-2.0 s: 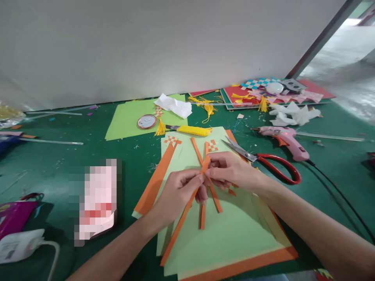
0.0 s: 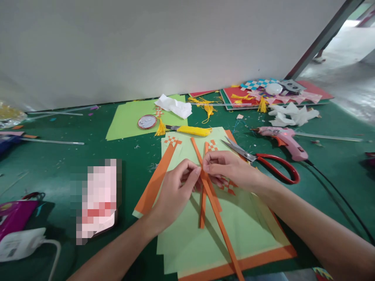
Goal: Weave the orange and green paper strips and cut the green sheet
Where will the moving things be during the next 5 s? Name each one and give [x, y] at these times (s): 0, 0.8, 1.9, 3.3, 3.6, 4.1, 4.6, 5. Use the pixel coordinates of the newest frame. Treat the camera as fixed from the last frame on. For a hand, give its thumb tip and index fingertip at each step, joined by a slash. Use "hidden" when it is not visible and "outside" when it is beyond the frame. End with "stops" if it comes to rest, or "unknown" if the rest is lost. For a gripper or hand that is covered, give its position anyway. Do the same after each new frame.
folded orange paper strip: [219, 219] [216, 208] [200, 176] [178, 151] [156, 142] [206, 175] [209, 181] [209, 181]
left hand: [202, 168]/[200, 180] [191, 161]/[189, 172] [190, 158]/[188, 168] [190, 159]/[189, 173] [179, 153]/[179, 168] [215, 190]/[206, 204] [177, 159]/[177, 153] [174, 161]/[175, 153]
right hand: [204, 170]/[207, 173] [204, 180]/[206, 181] [204, 177]/[207, 179] [206, 176]/[208, 178] [207, 176]/[209, 178] [224, 141]/[230, 145] [215, 148]/[217, 147] [214, 148]/[215, 147]

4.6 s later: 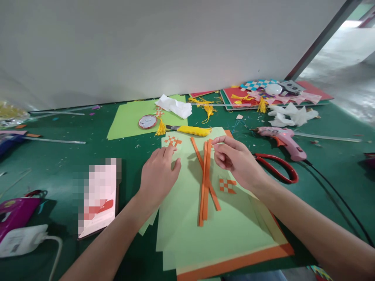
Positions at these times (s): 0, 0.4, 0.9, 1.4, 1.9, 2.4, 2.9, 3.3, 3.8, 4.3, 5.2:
light green paper strip: hidden hidden hidden hidden hidden hidden [184, 179] [193, 198] [179, 197] [183, 193] [198, 177]
left hand: [177, 158]/[177, 152] [174, 160]/[175, 152] [168, 158]/[174, 149] [181, 160]/[176, 149] [177, 161]/[176, 149] [169, 160]/[175, 147] [190, 161]/[190, 153] [196, 163]/[198, 161] [200, 170]/[198, 170] [199, 167]/[199, 174] [206, 179]/[201, 192]
right hand: [215, 147]/[216, 146] [213, 147]/[214, 147] [213, 148]/[213, 148] [211, 149]/[211, 151] [210, 151]/[210, 152] [210, 150]/[210, 152] [201, 157]/[200, 152] [201, 158]/[205, 167] [205, 155]/[207, 161] [196, 164]/[205, 172] [217, 139]/[224, 154]

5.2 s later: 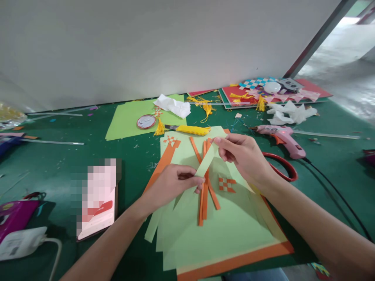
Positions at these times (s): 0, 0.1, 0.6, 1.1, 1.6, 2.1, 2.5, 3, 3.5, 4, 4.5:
light green paper strip: [196, 177] [196, 177] [203, 164] [210, 154] [219, 148] [217, 148] [206, 171] [202, 168] [188, 185] [187, 179] [187, 178]
left hand: [205, 179]/[200, 192] [205, 177]/[200, 191] [202, 175]/[200, 187] [202, 174]/[196, 184] [203, 175]/[194, 182] [194, 158]/[187, 170] [205, 175]/[199, 183] [203, 170]/[201, 183] [201, 166]/[210, 180] [205, 172]/[210, 181] [203, 173]/[203, 184]
right hand: [215, 138]/[223, 153] [214, 139]/[221, 155] [203, 156]/[214, 167] [210, 145]/[227, 160] [225, 128]/[228, 139] [218, 134]/[224, 148] [210, 149]/[199, 154] [201, 155]/[190, 159] [200, 164]/[190, 165] [195, 164]/[193, 172] [195, 163]/[197, 174]

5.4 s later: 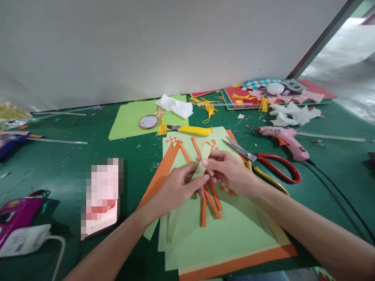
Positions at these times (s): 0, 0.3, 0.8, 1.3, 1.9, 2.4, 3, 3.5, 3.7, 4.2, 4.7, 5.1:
light green paper strip: [190, 187] [189, 192] [182, 195] [180, 193] [179, 194] [180, 193] [180, 194] [179, 194] [179, 194] [181, 192] [186, 188] [191, 183]
left hand: [209, 175]/[209, 181] [208, 174]/[212, 182] [210, 176]/[209, 182] [204, 171]/[210, 182] [203, 169]/[207, 181] [203, 168]/[204, 185] [204, 170]/[204, 187] [204, 169]/[205, 188] [203, 169]/[203, 190] [204, 170]/[204, 188] [203, 169]/[202, 189] [205, 170]/[202, 192]
right hand: [200, 165]/[208, 169] [199, 167]/[204, 171] [196, 169]/[199, 171] [200, 165]/[203, 170] [199, 164]/[202, 170] [198, 166]/[200, 168] [200, 165]/[206, 170] [201, 165]/[204, 170] [201, 163]/[204, 168] [200, 166]/[206, 172] [200, 164]/[206, 169] [202, 161]/[211, 168]

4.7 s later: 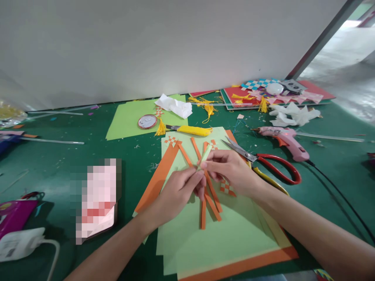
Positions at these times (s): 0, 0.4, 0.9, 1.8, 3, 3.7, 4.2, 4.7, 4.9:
light green paper strip: [186, 190] [190, 185] [194, 183] [195, 178] [202, 166] [208, 159] [207, 154] [216, 146] [210, 144]

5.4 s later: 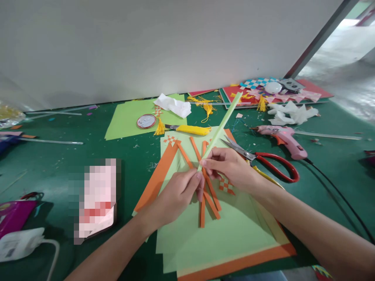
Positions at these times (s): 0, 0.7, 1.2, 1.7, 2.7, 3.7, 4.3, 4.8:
light green paper strip: [217, 137] [209, 138] [219, 131] [211, 131] [221, 129] [239, 123] [228, 129] [220, 137]
left hand: [203, 172]/[200, 195] [202, 172]/[201, 194] [201, 173]/[199, 196] [201, 172]/[202, 191] [203, 174]/[203, 187] [202, 172]/[204, 188] [204, 176]/[207, 195] [203, 173]/[202, 192]
right hand: [200, 162]/[209, 170] [198, 165]/[207, 171] [199, 164]/[210, 171] [197, 168]/[206, 174] [197, 168]/[206, 174] [205, 173]/[203, 177] [213, 164]/[215, 167] [207, 172]/[206, 176]

